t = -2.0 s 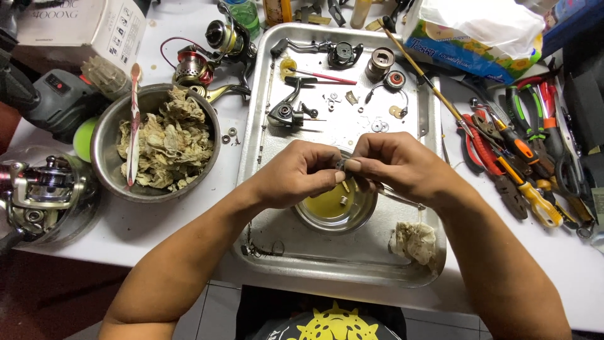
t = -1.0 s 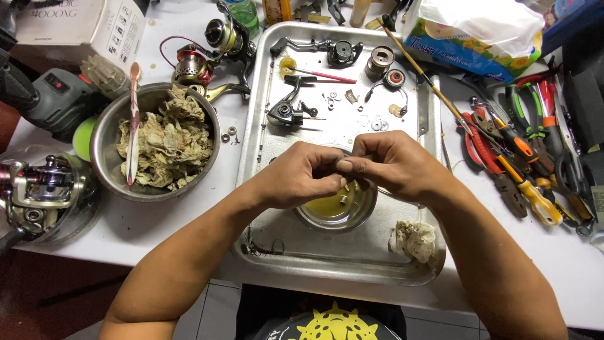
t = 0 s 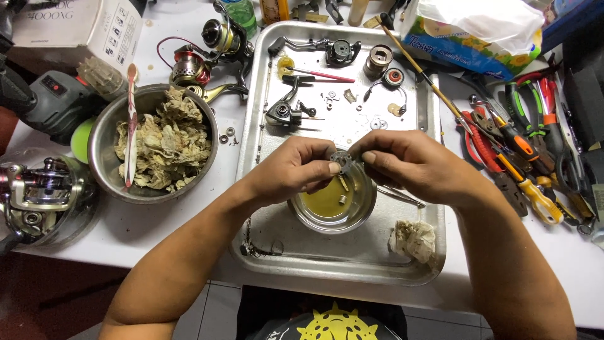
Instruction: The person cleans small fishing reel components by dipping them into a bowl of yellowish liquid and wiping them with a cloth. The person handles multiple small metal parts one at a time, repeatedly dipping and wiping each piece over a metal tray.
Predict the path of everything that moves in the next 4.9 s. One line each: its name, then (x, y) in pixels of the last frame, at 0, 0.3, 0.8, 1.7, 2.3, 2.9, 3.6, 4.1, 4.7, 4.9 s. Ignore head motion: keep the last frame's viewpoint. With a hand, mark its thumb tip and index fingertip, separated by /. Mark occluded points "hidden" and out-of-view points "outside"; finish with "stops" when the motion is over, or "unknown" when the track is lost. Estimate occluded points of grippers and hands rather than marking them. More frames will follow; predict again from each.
small dark piece of sandpaper: (356, 157) (352, 149) (331, 161) (344, 163) (338, 163) (337, 168) (336, 171) (340, 161) (327, 178) (331, 172)
left hand: (339, 168)/(337, 178) (337, 169)/(339, 178) (342, 175)/(340, 187) (339, 167)/(337, 187) (343, 177)/(344, 180) (340, 180)/(342, 183) (341, 181)/(343, 183) (350, 182)/(343, 178) (343, 184)/(342, 182) (343, 184)/(345, 182)
right hand: (364, 157)/(349, 164) (364, 153)/(361, 146) (339, 161)/(346, 173) (352, 165)/(354, 180) (348, 162)/(353, 177) (350, 171)/(355, 184) (349, 171)/(355, 182) (351, 164)/(355, 180) (338, 178)/(346, 186) (346, 171)/(353, 184)

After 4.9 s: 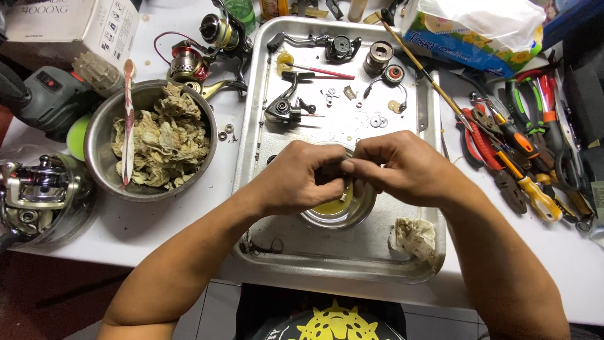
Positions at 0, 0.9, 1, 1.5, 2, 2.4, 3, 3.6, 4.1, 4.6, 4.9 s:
small dark piece of sandpaper: (332, 170) (326, 163) (335, 157) (322, 165) (333, 155) (326, 161) (330, 159) (333, 158) (323, 170) (330, 160) (326, 161)
left hand: (344, 182)/(346, 180) (350, 174)/(341, 178) (352, 169)/(340, 176) (352, 174)/(339, 178) (352, 168)/(337, 177) (349, 175)/(340, 178) (356, 172)/(336, 179) (357, 171)/(340, 178) (347, 177)/(337, 177) (350, 172)/(337, 175) (347, 172)/(337, 174)
right hand: (347, 169)/(354, 182) (338, 159)/(346, 170) (349, 154)/(352, 172) (338, 162)/(349, 167) (344, 150)/(348, 165) (338, 161)/(348, 170) (343, 156)/(345, 169) (346, 156)/(348, 170) (337, 167)/(351, 170) (344, 156)/(349, 170) (338, 157)/(343, 170)

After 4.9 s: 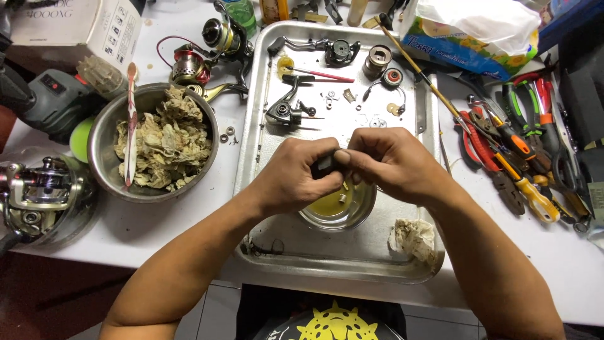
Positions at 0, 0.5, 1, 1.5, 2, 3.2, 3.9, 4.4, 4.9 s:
small dark piece of sandpaper: (326, 162) (322, 166) (329, 162) (325, 172) (332, 166) (333, 151) (335, 149) (335, 149) (340, 145)
crumpled stained white cloth: (413, 239) (413, 239) (413, 239) (413, 239) (413, 239) (407, 230) (391, 220) hidden hidden
left hand: (347, 173)/(336, 175) (343, 173)/(333, 175) (350, 172)/(334, 177) (346, 178)/(334, 179) (350, 177)/(337, 177) (427, 261)/(434, 261) (408, 244)/(417, 230) (412, 249)/(415, 239) (402, 265)/(397, 266)
right hand: (338, 158)/(343, 171) (336, 164)/(346, 170) (344, 157)/(346, 174) (339, 168)/(343, 176) (345, 162)/(347, 177) (343, 155)/(349, 167) (346, 152)/(355, 165) (346, 150)/(356, 166) (350, 146)/(357, 161)

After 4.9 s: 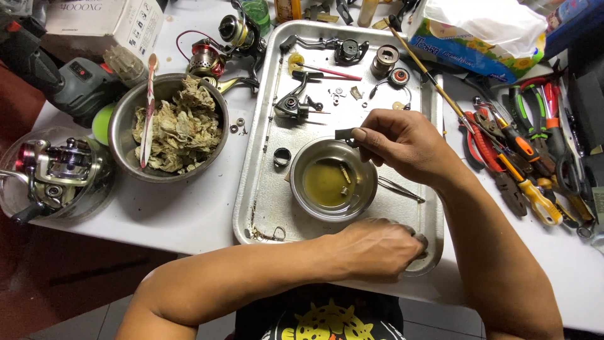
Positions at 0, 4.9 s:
right hand: (354, 135)/(360, 151) (345, 147)/(348, 155)

